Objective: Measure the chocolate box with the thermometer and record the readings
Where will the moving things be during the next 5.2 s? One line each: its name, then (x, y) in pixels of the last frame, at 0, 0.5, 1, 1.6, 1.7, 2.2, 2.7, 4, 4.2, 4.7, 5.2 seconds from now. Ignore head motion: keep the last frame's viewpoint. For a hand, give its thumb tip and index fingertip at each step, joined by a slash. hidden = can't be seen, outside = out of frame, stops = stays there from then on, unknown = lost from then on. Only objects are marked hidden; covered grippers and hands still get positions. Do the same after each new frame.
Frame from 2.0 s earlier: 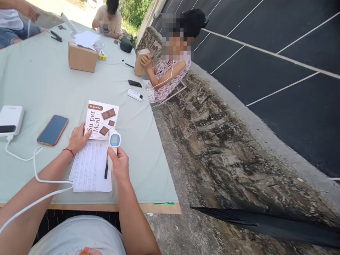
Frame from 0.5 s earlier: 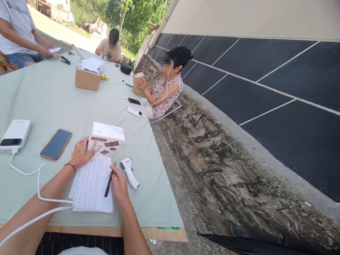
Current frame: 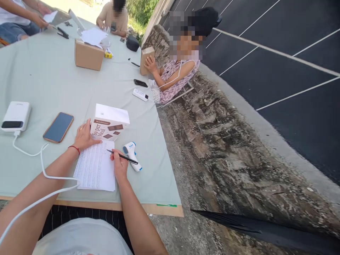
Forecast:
black pen: (123, 157) (123, 161) (119, 161) (118, 160) (118, 160) (118, 161) (118, 161) (118, 162) (117, 162) (118, 163) (113, 166)
right hand: (113, 152)/(111, 152) (112, 155)/(111, 156) (108, 157)/(107, 157) (107, 156)/(107, 158) (107, 157)/(107, 158) (108, 157)/(107, 158) (108, 158)/(107, 158) (110, 157)/(110, 158) (110, 157)/(110, 157) (111, 157)/(110, 157) (118, 159)/(112, 152)

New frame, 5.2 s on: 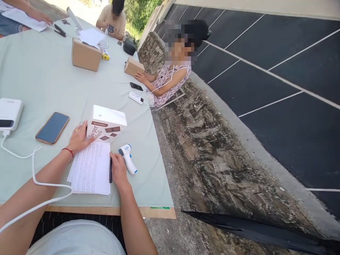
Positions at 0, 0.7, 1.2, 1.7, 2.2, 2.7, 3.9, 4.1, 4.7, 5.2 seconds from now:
white and blue infrared thermometer: (127, 158) (126, 156) (118, 152) (110, 146) (110, 146) (117, 153) (127, 160) stops
left hand: (95, 137)/(89, 122) (94, 133)/(90, 126) (97, 136)/(92, 127) stops
right hand: (113, 161)/(108, 153) (123, 161)/(128, 157) (116, 154)/(114, 158) (108, 146)/(106, 151) (108, 146)/(106, 150) (111, 155)/(113, 156) (108, 161)/(109, 156) (113, 159)/(109, 153) (107, 159)/(105, 157) (104, 159)/(104, 160)

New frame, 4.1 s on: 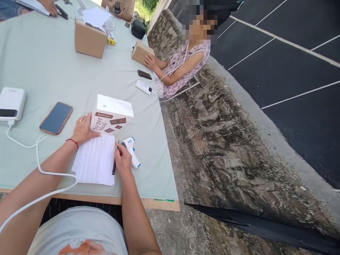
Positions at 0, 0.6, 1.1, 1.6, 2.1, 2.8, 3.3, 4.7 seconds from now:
black pen: (114, 164) (120, 158) (120, 155) (118, 155) (118, 155) (118, 155) (119, 155) (122, 159)
right hand: (116, 150)/(113, 145) (110, 150)/(109, 148) (108, 150)/(107, 151) (106, 150)/(106, 151) (107, 151)/(106, 152) (107, 151)/(107, 152) (108, 151)/(107, 151) (113, 150)/(111, 150)

